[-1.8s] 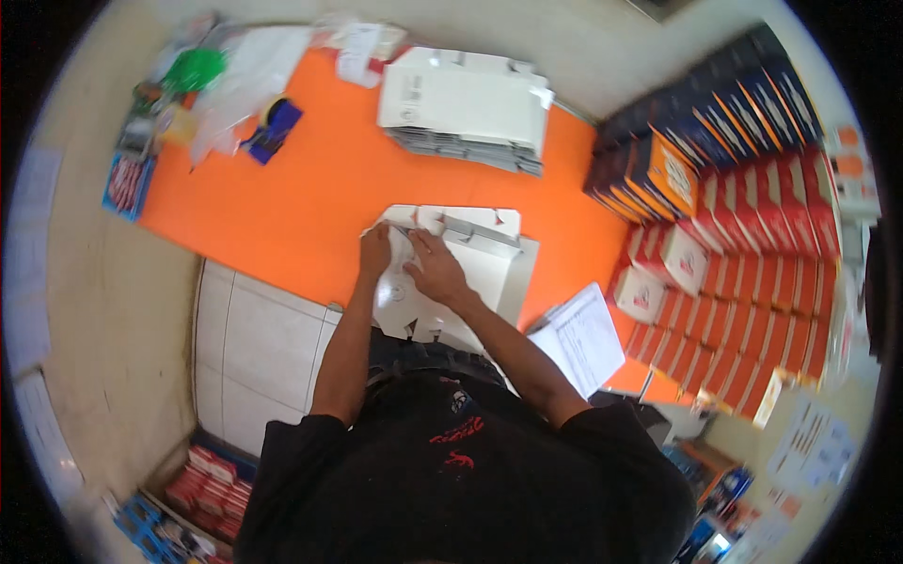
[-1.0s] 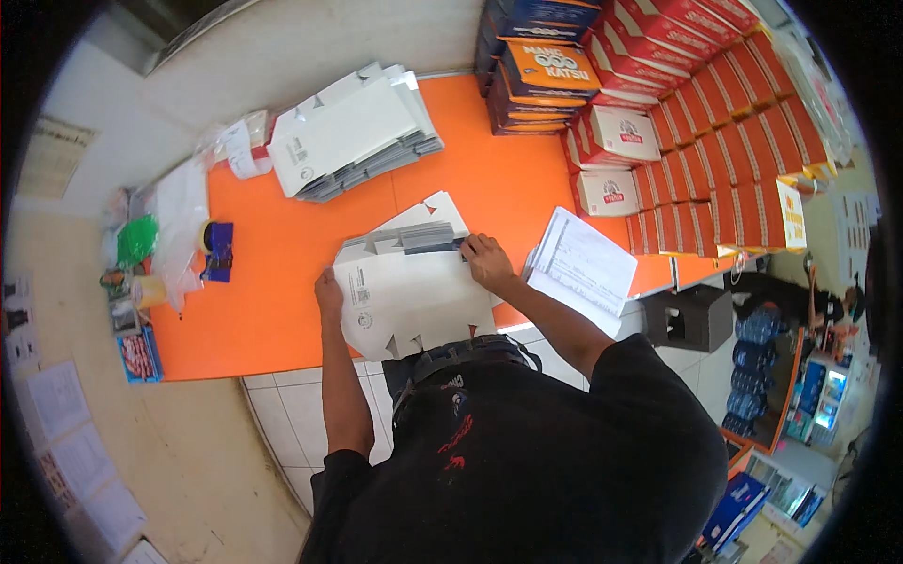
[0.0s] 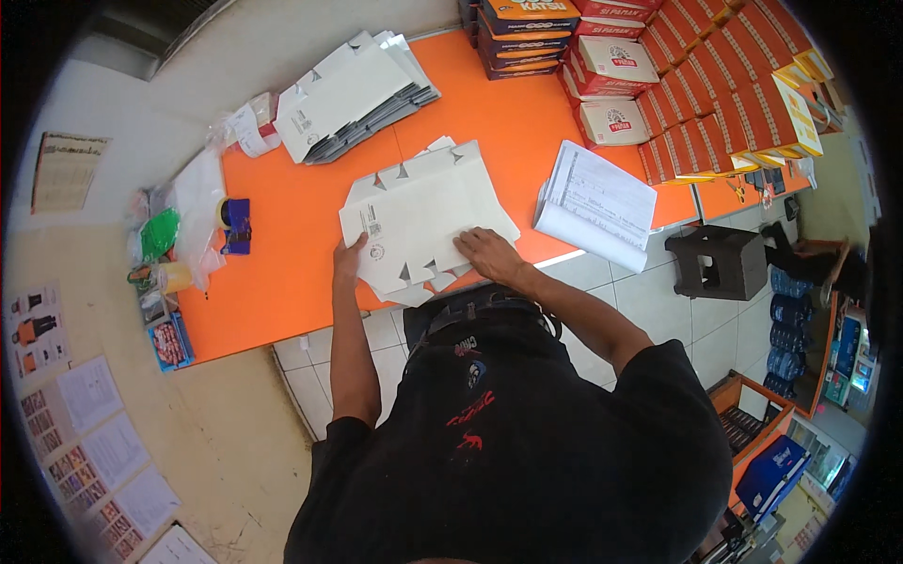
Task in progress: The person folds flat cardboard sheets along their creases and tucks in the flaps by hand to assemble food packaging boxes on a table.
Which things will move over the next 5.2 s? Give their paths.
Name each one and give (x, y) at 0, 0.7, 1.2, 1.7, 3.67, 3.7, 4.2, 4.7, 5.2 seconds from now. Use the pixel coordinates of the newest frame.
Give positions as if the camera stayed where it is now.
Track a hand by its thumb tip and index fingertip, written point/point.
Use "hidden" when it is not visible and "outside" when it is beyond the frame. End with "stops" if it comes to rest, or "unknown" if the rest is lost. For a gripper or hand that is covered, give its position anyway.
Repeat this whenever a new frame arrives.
bunch of flat white cardboard box blanks: (426, 223) (442, 201) (445, 170) (441, 171) (428, 216) (426, 216) (435, 222) (457, 224) (469, 239)
left hand: (366, 234)/(363, 230) (380, 222)/(369, 218) (385, 216)/(360, 207) (385, 216)/(360, 207) (371, 239)/(361, 234) (371, 238)/(361, 234) (371, 175)/(382, 153) (400, 181)/(402, 173) (394, 197)/(389, 191)
right hand: (469, 255)/(457, 239) (474, 241)/(466, 210) (444, 235)/(434, 218) (420, 278)/(388, 245) (488, 222)/(489, 199) (487, 222)/(489, 199) (347, 150)/(353, 138) (421, 163)/(418, 163) (420, 181)/(413, 177)

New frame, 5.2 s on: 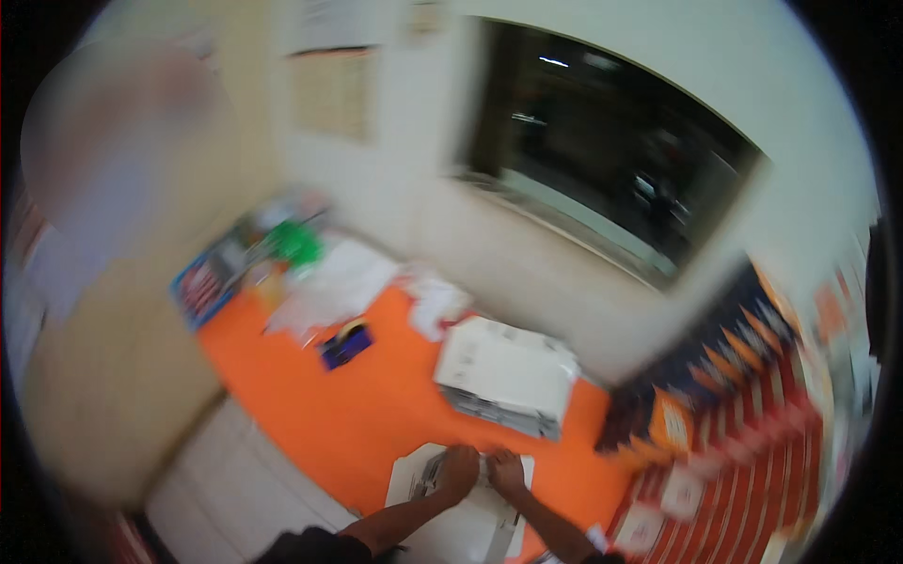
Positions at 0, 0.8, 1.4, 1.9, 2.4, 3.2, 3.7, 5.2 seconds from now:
bunch of flat white cardboard box blanks: (463, 525) (471, 477) (485, 480) (447, 398) (529, 369) stops
bunch of flat white cardboard box blanks: (406, 479) (406, 479) (406, 479) (406, 479) (466, 491) (448, 474) (445, 472) (476, 471)
left hand: (470, 467)/(472, 459) (525, 460)/(526, 439) (510, 436)/(512, 402) (381, 364)/(381, 344) (440, 383)/(439, 388) (403, 453)/(390, 436) (404, 448)/(399, 446) (436, 452)/(431, 434)
right hand: (492, 472)/(491, 464) (488, 482)/(482, 475) (530, 468)/(521, 459) outside (517, 547)/(519, 544) (503, 520)/(518, 524) (501, 511)/(521, 518) (522, 513)/(533, 502)

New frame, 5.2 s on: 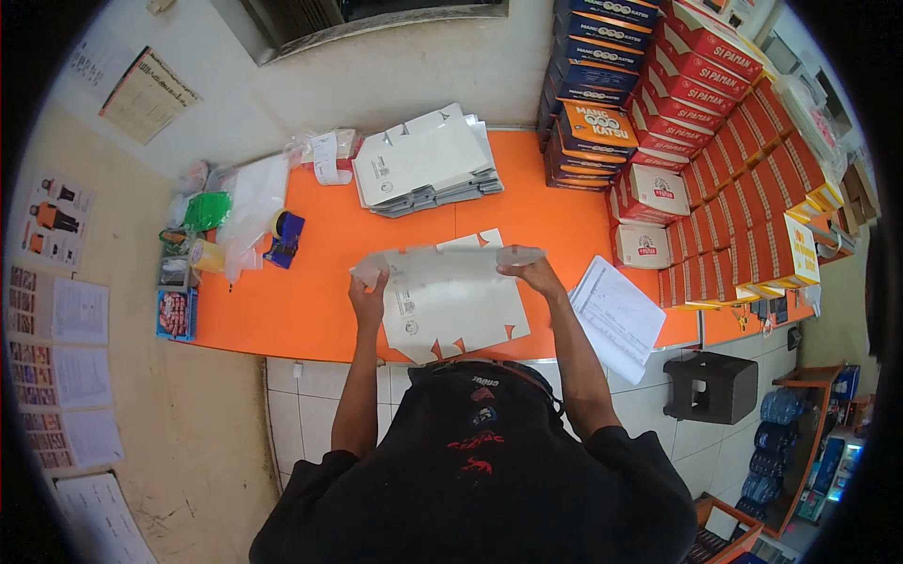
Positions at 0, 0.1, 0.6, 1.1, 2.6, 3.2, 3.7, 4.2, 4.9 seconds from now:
bunch of flat white cardboard box blanks: (449, 268) (446, 276) (453, 300) (462, 303) (436, 298) (442, 299) (446, 309) stops
left hand: (385, 272)/(371, 263) (383, 271)/(372, 263) (473, 283)/(429, 270) (486, 312)/(442, 279) (407, 313)/(400, 302) (405, 315)/(398, 304) (411, 319)/(406, 309) (397, 303)/(401, 305) (396, 297)/(402, 301)
right hand: (498, 270)/(503, 255) (498, 263)/(504, 250) (483, 283)/(485, 280) (487, 286)/(493, 279) (480, 279)/(494, 269) (494, 284)/(505, 267) (469, 277)/(464, 258) (470, 282)/(470, 275) (431, 266)/(432, 243)

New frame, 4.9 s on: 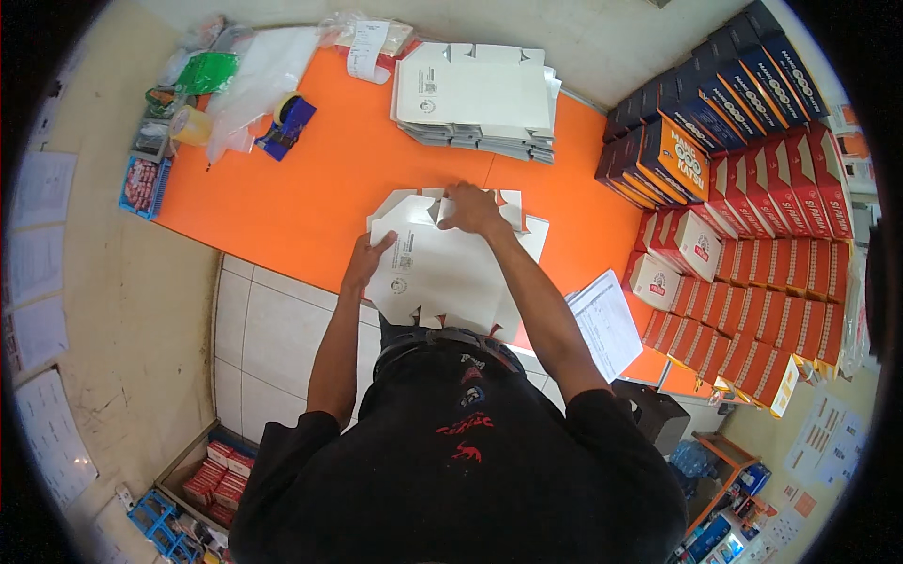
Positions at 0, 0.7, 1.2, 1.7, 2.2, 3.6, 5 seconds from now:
bunch of flat white cardboard box blanks: (449, 271) (450, 271) (452, 271) (445, 266) (431, 268) (443, 248) (440, 238)
left hand: (394, 234)/(397, 237) (394, 235)/(398, 234) (378, 220)/(380, 237) (370, 202)/(379, 223) (362, 202)/(366, 218) (389, 227)/(383, 218) (390, 220)/(383, 212)
right hand: (444, 212)/(453, 187) (410, 216)/(421, 190) (398, 248)/(400, 237) (515, 235)/(526, 203) (498, 267)/(499, 254) (458, 290)/(474, 273) (503, 269)/(511, 242)

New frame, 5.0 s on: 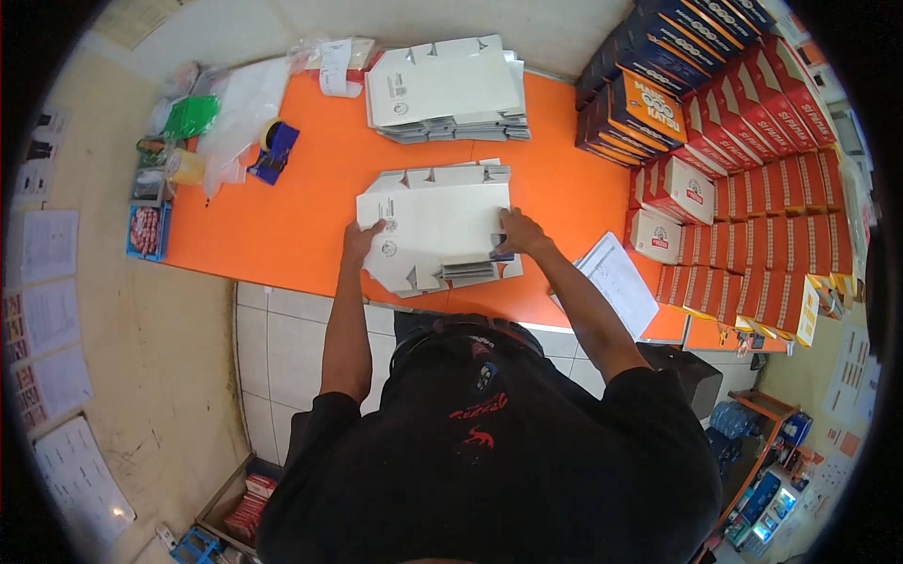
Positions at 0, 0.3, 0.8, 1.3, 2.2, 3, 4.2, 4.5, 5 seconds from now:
bunch of flat white cardboard box blanks: (436, 231) (438, 223) (431, 224) (410, 185) (428, 223) (448, 237) (461, 251) (466, 265) (452, 256)
left hand: (385, 222)/(378, 217) (383, 219)/(379, 220) (384, 226)/(375, 217) (381, 215)/(370, 210) (372, 217)/(370, 206) (394, 199)/(392, 187) (428, 192)/(437, 189) (436, 208)/(437, 204) (420, 192)/(421, 181)
right hand: (502, 250)/(504, 223) (429, 290)/(432, 253) (426, 261)/(432, 232) (374, 260)/(378, 254) (493, 231)/(532, 232) (503, 238)/(517, 236) (461, 191)/(461, 186) (466, 203)/(461, 199) (479, 172)/(482, 155)

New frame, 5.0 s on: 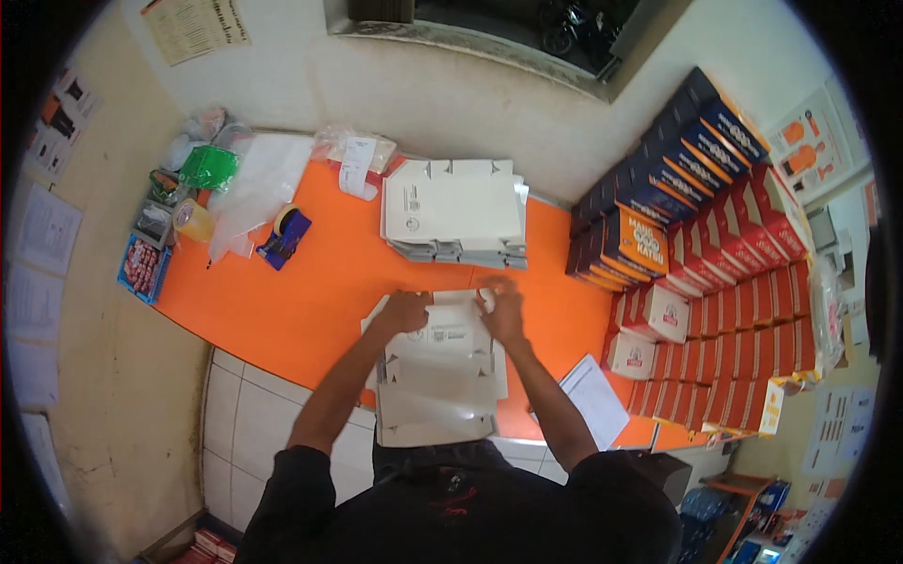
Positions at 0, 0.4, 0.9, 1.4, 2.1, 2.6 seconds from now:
bunch of flat white cardboard box blanks: (437, 367) (416, 282) (446, 215) (446, 215) hidden hidden
stack of orange and navy Mang Katsu boxes: (624, 247) (624, 247) (624, 247) (624, 247) (592, 251) (614, 507)
left hand: (420, 309)/(422, 298) (339, 227)/(344, 218) (372, 248)/(359, 238) (516, 206)/(507, 181) (599, 264)/(606, 244) (588, 528)/(616, 519)
right hand: (478, 299)/(483, 283) (531, 332)/(522, 329) (539, 262)/(540, 265) (587, 310)/(577, 307) (561, 261)/(559, 265) (568, 477)/(570, 476)

